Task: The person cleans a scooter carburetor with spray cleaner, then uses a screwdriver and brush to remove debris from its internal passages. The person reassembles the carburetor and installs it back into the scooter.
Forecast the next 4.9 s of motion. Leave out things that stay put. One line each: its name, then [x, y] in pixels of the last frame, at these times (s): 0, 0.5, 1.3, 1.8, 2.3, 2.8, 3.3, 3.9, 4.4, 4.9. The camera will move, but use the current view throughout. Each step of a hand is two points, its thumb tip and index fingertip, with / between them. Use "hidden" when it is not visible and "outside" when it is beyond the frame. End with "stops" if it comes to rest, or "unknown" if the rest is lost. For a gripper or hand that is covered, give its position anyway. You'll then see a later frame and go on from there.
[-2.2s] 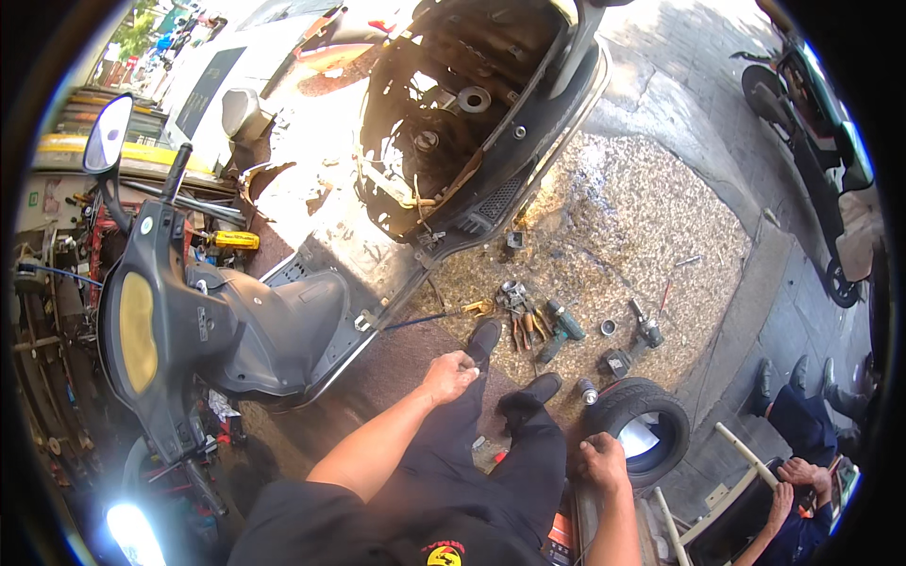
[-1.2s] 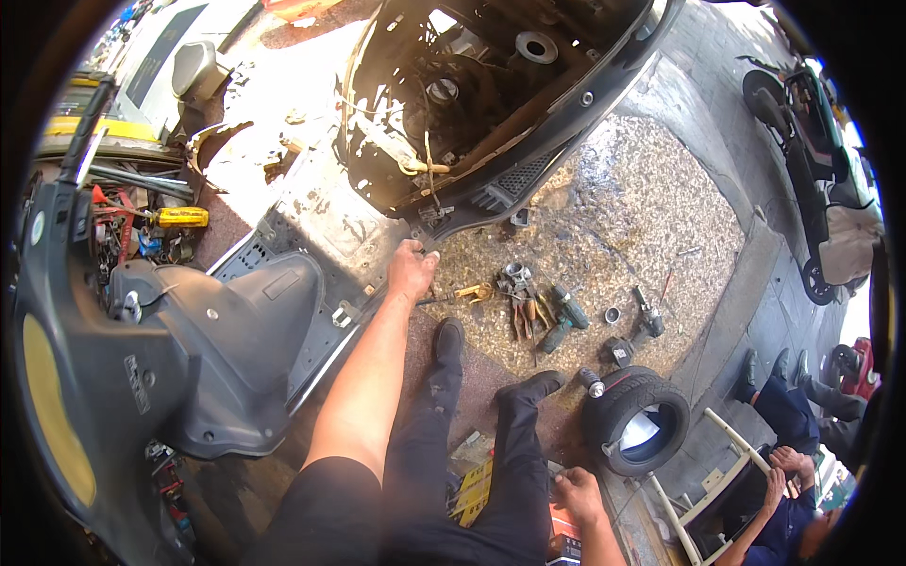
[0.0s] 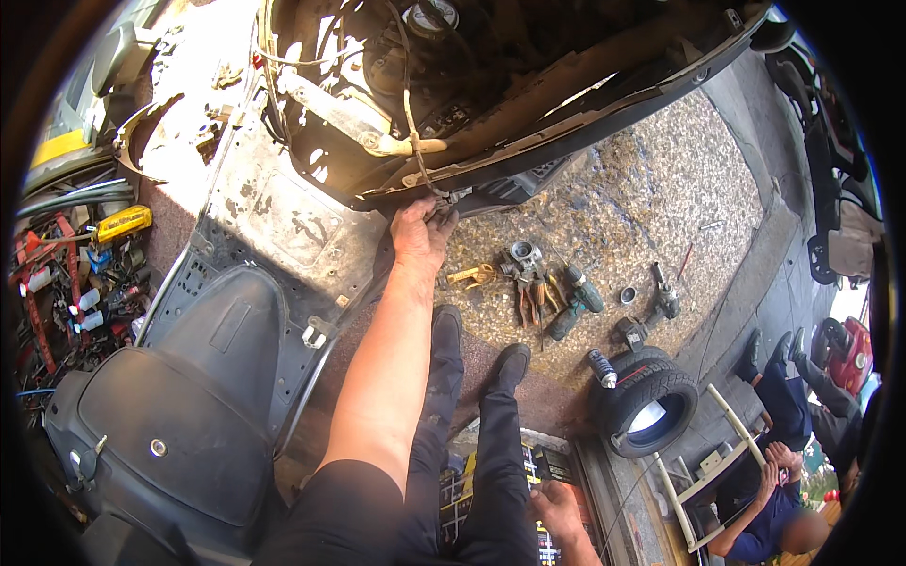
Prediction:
metal carburetor top on throttle cable: [446, 202] [386, 229] [364, 234] [337, 241] [300, 238] [277, 233] [265, 230] [250, 234] [256, 224] [259, 226]
yellow air blow gun: [471, 276] [471, 276] [471, 276] [487, 341] [344, 347] [321, 341] [307, 329] [303, 321] [309, 327] [317, 322]
blue air hose: [396, 299] [396, 299] [396, 299] [375, 355] [345, 433] [336, 429] [330, 413] stops
left hand: [429, 200]/[425, 196] [347, 212]/[373, 182] [325, 212]/[347, 188] [310, 207]/[324, 199] [299, 209]/[298, 199] [269, 197]/[277, 193] [250, 192]/[260, 183] [244, 183]/[261, 182] [240, 172]/[265, 171] [247, 175]/[266, 176]
right hand: [531, 492]/[530, 493] [529, 491]/[526, 493] [457, 281]/[453, 286] [464, 329]/[459, 338] [331, 378]/[340, 375] [315, 364]/[327, 367] [301, 354]/[314, 356] [298, 346]/[310, 351] [303, 352]/[313, 349] [305, 352]/[318, 351]

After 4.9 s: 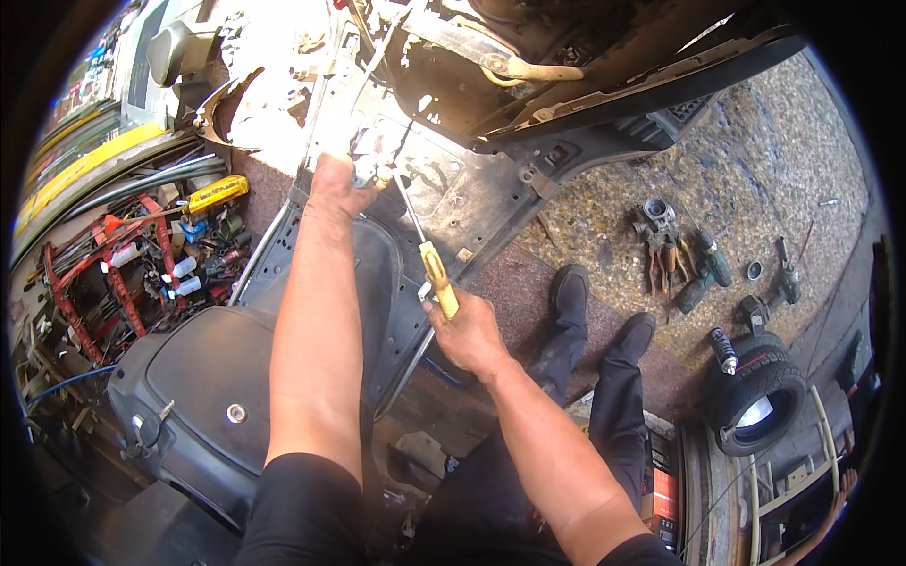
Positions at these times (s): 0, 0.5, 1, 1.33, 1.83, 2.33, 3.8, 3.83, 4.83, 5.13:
metal carburetor top on throttle cable: [367, 170] [376, 178] [371, 166] [366, 157] [365, 159] [366, 166] [353, 177] [353, 178] [397, 136] hidden
yellow air blow gun: [437, 276] [425, 266] [427, 272] [424, 284] [418, 283] [418, 283] [412, 297] [413, 295] [591, 301] [587, 283]
blue air hose: [447, 378] [447, 369] [444, 369] [445, 371] hidden hidden hidden hidden [494, 290] [500, 275]
left hand: [347, 121]/[370, 122] [363, 126]/[383, 128] [366, 155]/[372, 133] [371, 157]/[365, 146] [357, 158]/[360, 145] [366, 161]/[354, 157] [351, 140]/[373, 143] [351, 139]/[374, 142] [416, 132]/[404, 121] [461, 249]/[451, 237]
right hand: [422, 309]/[436, 309] [416, 301]/[431, 297] [417, 301]/[430, 307] [417, 310]/[429, 302] [411, 312]/[429, 306] [415, 311]/[430, 311] [410, 326]/[427, 324] [411, 328]/[428, 325] [574, 317]/[565, 322] [623, 370]/[616, 367]

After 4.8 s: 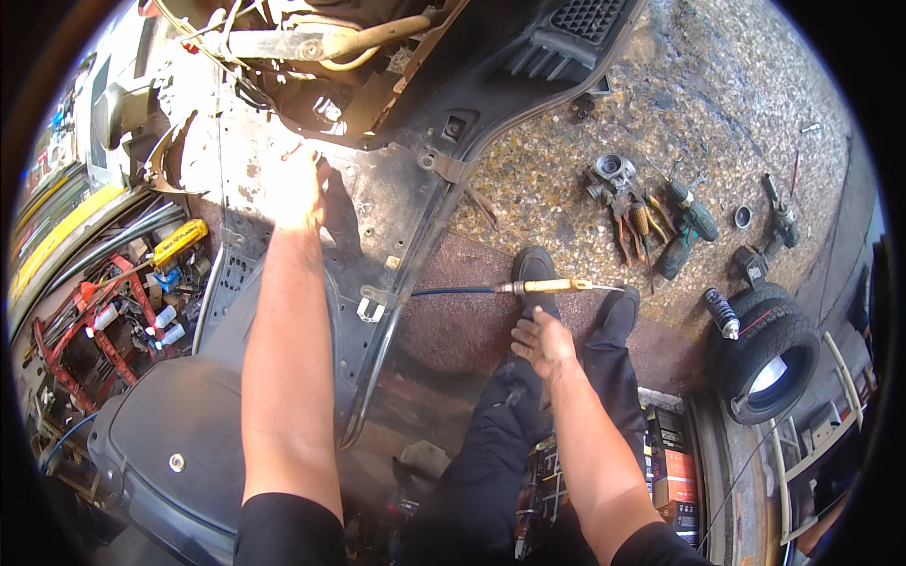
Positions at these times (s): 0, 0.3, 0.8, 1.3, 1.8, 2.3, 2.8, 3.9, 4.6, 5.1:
yellow air blow gun: [558, 284] [550, 265] [550, 265] [550, 265] [550, 265] [550, 265] [550, 265] hidden hidden hidden
blue air hose: [450, 290] [455, 272] [455, 272] [455, 272] [455, 272] [455, 272] [455, 272] [455, 272] [177, 381] [170, 366]
left hand: [309, 146]/[299, 137] [375, 259]/[365, 248] [490, 456]/[474, 437] [416, 513]/[404, 497] [356, 532]/[352, 528] [312, 550]/[323, 543] [256, 556]/[254, 555] [162, 391]/[167, 379] [184, 376]/[191, 378] [177, 365]/[178, 363]
right hand: [536, 308]/[531, 313] [599, 360]/[593, 357] [730, 456]/[727, 444] [708, 475]/[703, 460] [625, 522]/[631, 506] [587, 541]/[592, 529] [467, 544]/[481, 534] [336, 509]/[350, 504] [239, 468]/[251, 464] [209, 458]/[218, 453]

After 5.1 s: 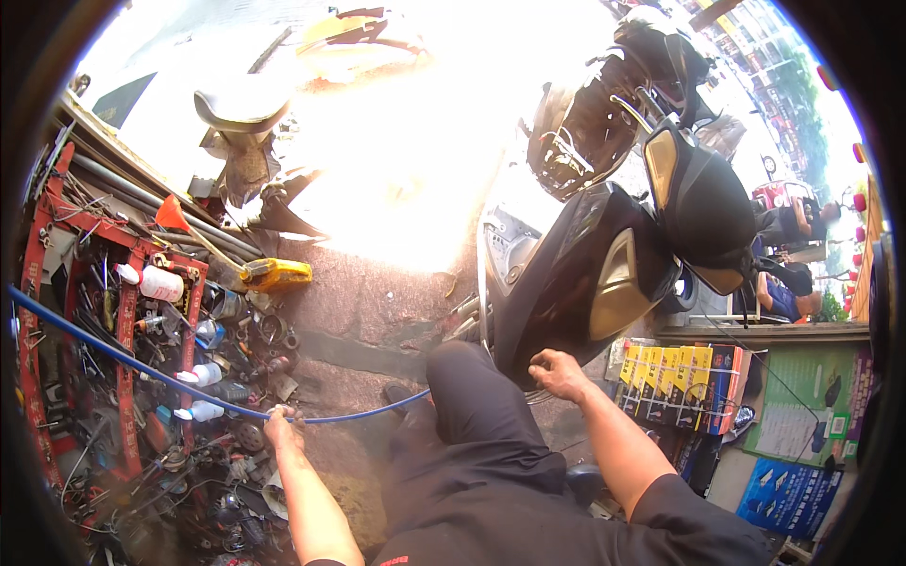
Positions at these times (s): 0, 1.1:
blue air hose: [255, 413] [189, 408]
left hand: [280, 406]/[279, 405] [213, 371]/[223, 387]
right hand: [530, 370]/[533, 363] [518, 191]/[521, 198]

